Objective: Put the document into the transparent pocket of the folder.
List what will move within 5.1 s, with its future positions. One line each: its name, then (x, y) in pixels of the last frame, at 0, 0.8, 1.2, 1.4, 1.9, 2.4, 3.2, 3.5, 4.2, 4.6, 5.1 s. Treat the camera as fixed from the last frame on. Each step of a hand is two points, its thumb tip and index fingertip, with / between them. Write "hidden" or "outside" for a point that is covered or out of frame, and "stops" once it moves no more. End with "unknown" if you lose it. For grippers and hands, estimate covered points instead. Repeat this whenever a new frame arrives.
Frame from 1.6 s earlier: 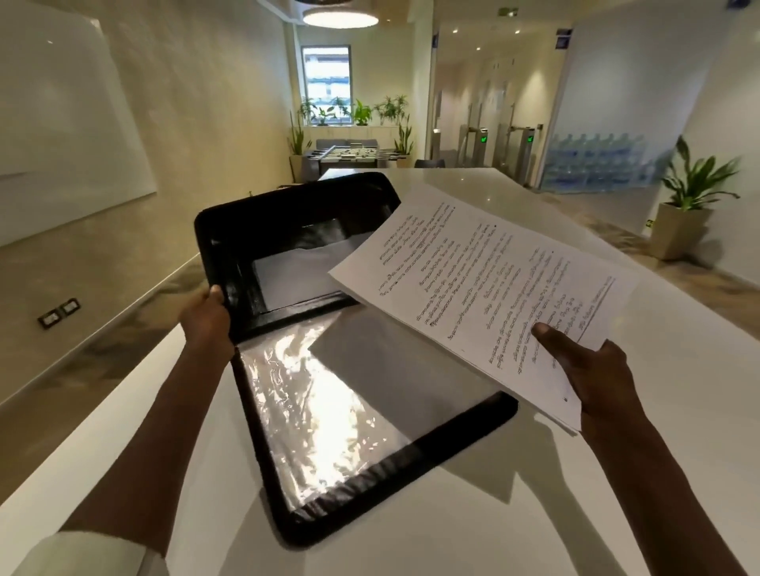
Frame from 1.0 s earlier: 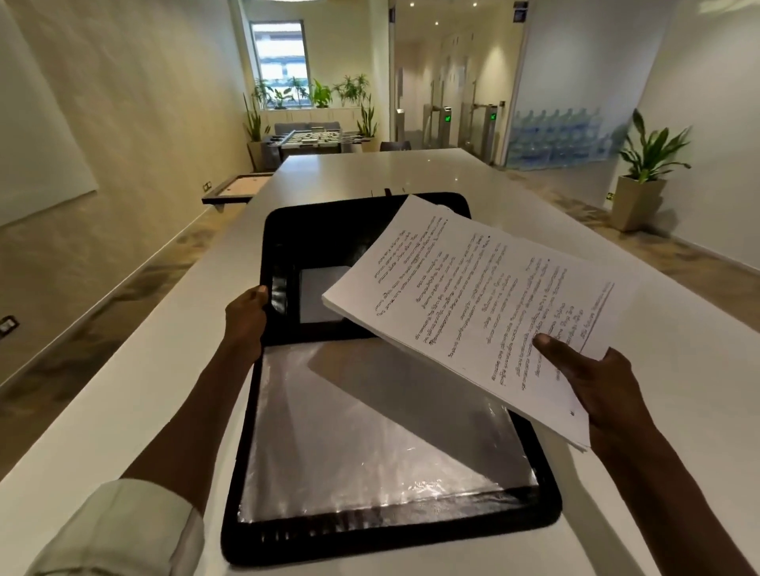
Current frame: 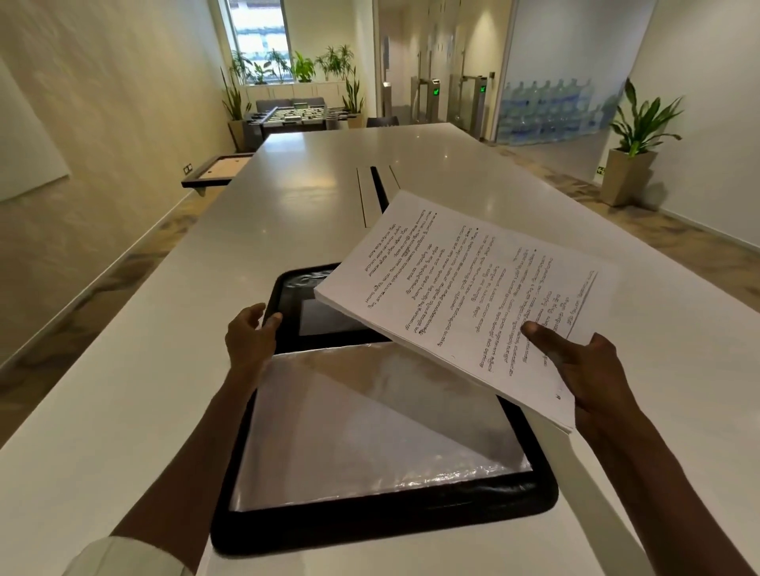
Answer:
black zip folder with blue stripe: (378, 398) (381, 395) (385, 391) (387, 391) (398, 395) (407, 392) (406, 395) (404, 392) (413, 394) (415, 395) (408, 395)
stack of handwritten white pages: (469, 297) (523, 327) (563, 333) (578, 331) (606, 324) (624, 315) (635, 313) (642, 317) (648, 315) (637, 328) (642, 336)
left hand: (277, 316)/(266, 309) (457, 424)/(440, 404) (510, 431)/(478, 411) (520, 442)/(482, 417) (492, 415)/(493, 423) (472, 393)/(479, 375) (527, 421)/(484, 396) (506, 437)/(499, 438) (491, 400)/(490, 409) (477, 376)/(490, 384) (474, 386)/(470, 400)
right hand: (525, 329)/(535, 309) (571, 366)/(588, 339) (614, 372)/(625, 346) (629, 370)/(634, 344) (663, 360)/(666, 334) (676, 350)/(682, 324) (682, 350)/(697, 328) (689, 352)/(709, 330) (693, 345)/(711, 322) (687, 348)/(698, 327) (693, 352)/(702, 334)

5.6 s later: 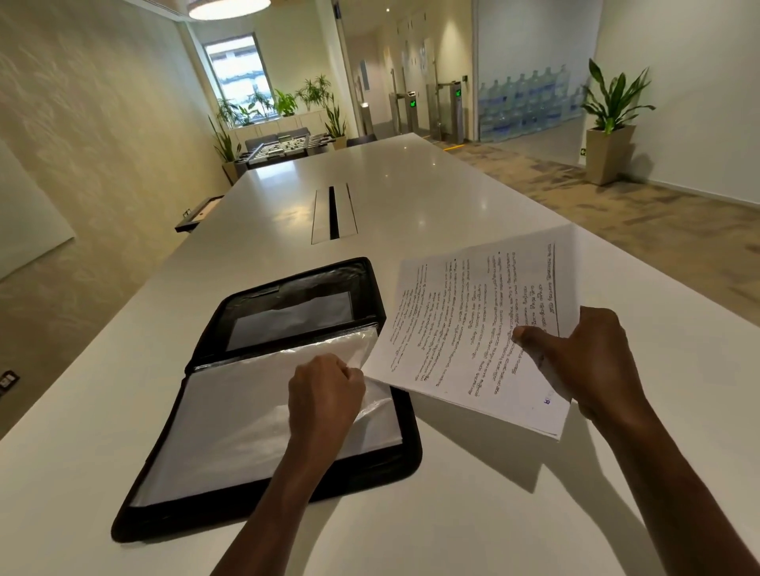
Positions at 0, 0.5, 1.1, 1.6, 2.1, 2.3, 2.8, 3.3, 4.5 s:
stack of handwritten white pages: (481, 330) (480, 358) (460, 345) (449, 340) (444, 357) (445, 359) (457, 361) (436, 367) (397, 378)
left hand: (347, 368)/(349, 385) (374, 371)/(365, 381) (354, 313)/(355, 318) (363, 308)/(365, 313) (353, 389)/(345, 380) (348, 402)/(341, 400) (384, 413)/(376, 402) (392, 416)/(389, 414) (379, 407)/(376, 418)
right hand: (519, 330)/(534, 310) (521, 348)/(520, 323) (509, 345)/(507, 324) (495, 343)/(493, 322) (495, 355)/(491, 337) (495, 353)/(491, 336) (506, 347)/(501, 334) (487, 354)/(482, 341) (480, 345)/(463, 343)

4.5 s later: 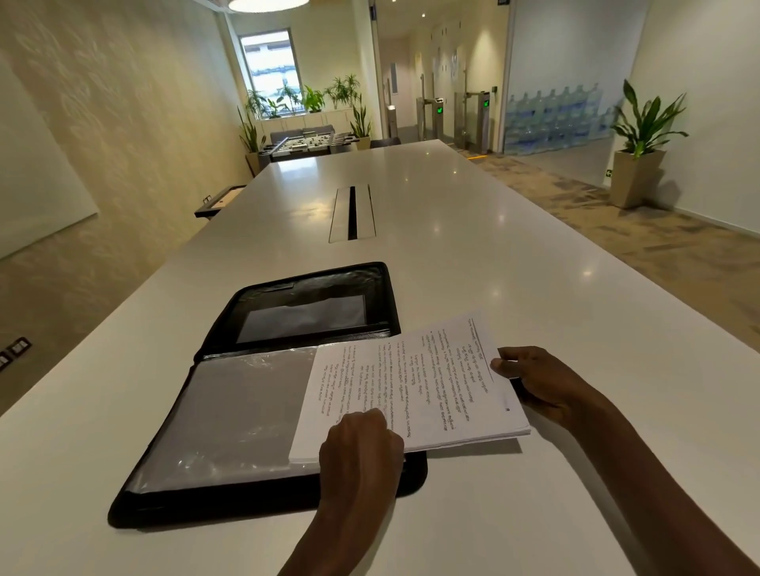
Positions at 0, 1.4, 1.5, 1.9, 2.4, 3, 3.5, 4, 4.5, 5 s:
stack of handwritten white pages: (406, 390) (355, 400) (347, 401) (318, 404) (295, 405) (265, 412) (262, 412) stops
left hand: (387, 419)/(383, 429) (383, 420)/(382, 431) (384, 418)/(382, 430) (385, 414)/(381, 418) (385, 415)/(381, 418) (388, 406)/(381, 410) (389, 407)/(383, 417) (351, 400)/(342, 409) (316, 422)/(306, 420) (265, 404)/(233, 372)
right hand: (495, 364)/(478, 361) (455, 387)/(451, 391) (447, 386)/(444, 388) (418, 389)/(417, 391) (398, 387)/(402, 392) (378, 404)/(368, 403) (389, 416)/(379, 421) (389, 457)/(385, 463) (414, 429)/(421, 442) (325, 407)/(350, 366)

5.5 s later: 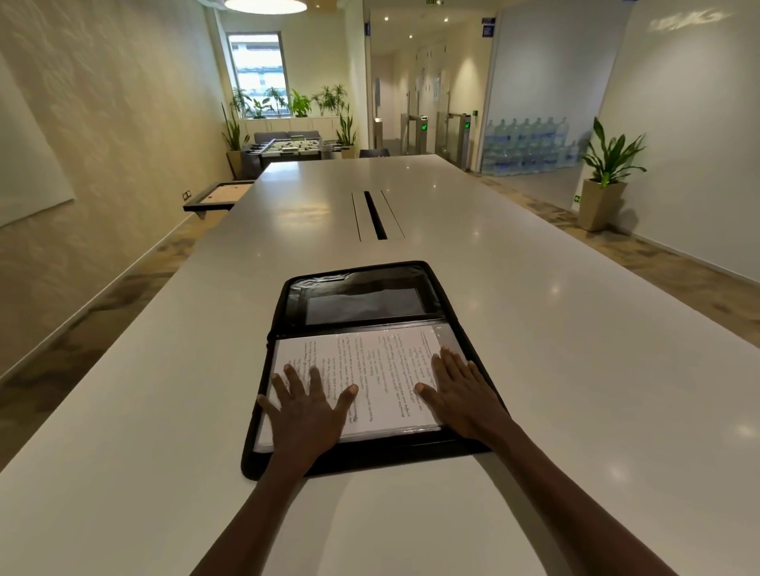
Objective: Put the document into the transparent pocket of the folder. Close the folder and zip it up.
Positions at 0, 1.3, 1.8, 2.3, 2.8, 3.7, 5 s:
black zip folder with blue stripe: (368, 362) (372, 362) (370, 356) (367, 338) (365, 335) (372, 375) (378, 394)
left hand: (351, 386)/(308, 364) (275, 306)/(279, 318) (272, 302)/(279, 312) (261, 272)/(268, 281) (244, 234)/(252, 245) (212, 311)/(228, 313) (260, 425)/(252, 425)
right hand: (420, 384)/(438, 352) (434, 298)/(438, 309) (445, 273)/(437, 291) (457, 256)/(446, 266) (467, 238)/(456, 256) (511, 286)/(490, 311) (489, 415)/(503, 413)

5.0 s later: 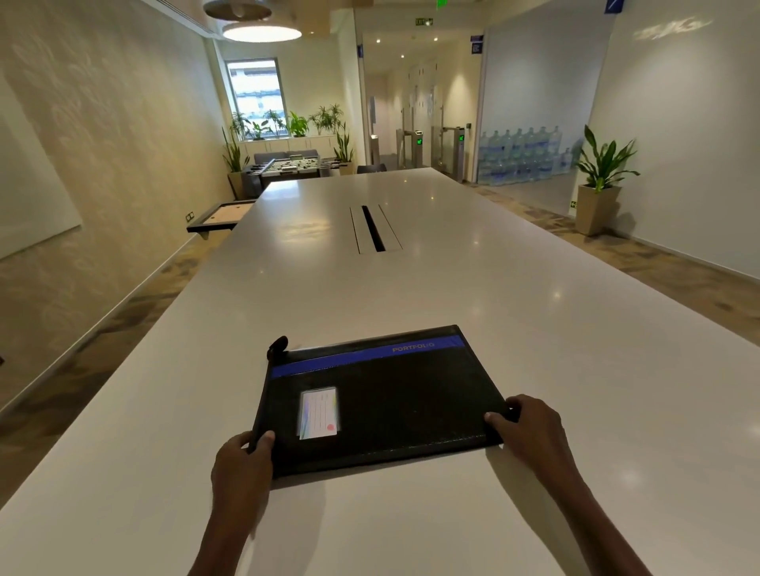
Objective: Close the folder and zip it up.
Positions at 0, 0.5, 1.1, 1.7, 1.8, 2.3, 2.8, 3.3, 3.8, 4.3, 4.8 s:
black zip folder with blue stripe: (380, 398) (380, 392) (385, 390) (387, 355) (379, 350) (376, 344) (381, 369) (379, 376) (382, 374) (376, 377) (374, 378)
left hand: (268, 431)/(260, 432) (261, 424)/(271, 423) (272, 425)/(278, 436) (305, 315)/(307, 307) (308, 302)/(304, 294) (310, 326)/(303, 331) (314, 369)/(307, 376) (316, 375)/(309, 380) (320, 389)/(310, 394) (305, 434)/(291, 430) (284, 470)/(286, 475)
right hand: (488, 414)/(502, 412) (454, 406)/(469, 397) (368, 433)/(384, 435) (403, 383)/(409, 375) (411, 371)/(412, 360) (441, 323)/(436, 322) (434, 340)/(438, 349) (431, 347)/(441, 360) (431, 355)/(445, 360) (389, 374)/(398, 360) (337, 422)/(342, 428)

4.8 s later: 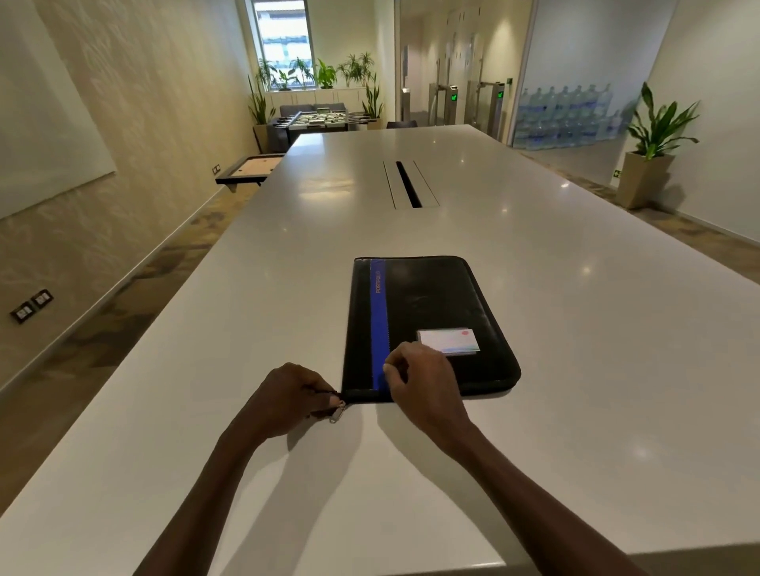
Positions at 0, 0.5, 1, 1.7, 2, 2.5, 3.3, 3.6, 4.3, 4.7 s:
left hand: (334, 402)/(337, 406) (333, 400)/(337, 412) (332, 400)/(337, 405) (326, 395)/(330, 399) (374, 406)/(372, 360) (379, 393)/(378, 369) (440, 389)/(437, 363) (438, 387)/(434, 373) (494, 380)/(490, 358) (492, 374)/(488, 362)
right hand: (385, 363)/(389, 369) (340, 407)/(353, 415) (348, 404)/(356, 427) (385, 399)/(395, 419) (377, 395)/(388, 409) (400, 392)/(406, 404) (446, 387)/(452, 398) (491, 389)/(503, 410) (507, 386)/(510, 402) (521, 379)/(537, 400)

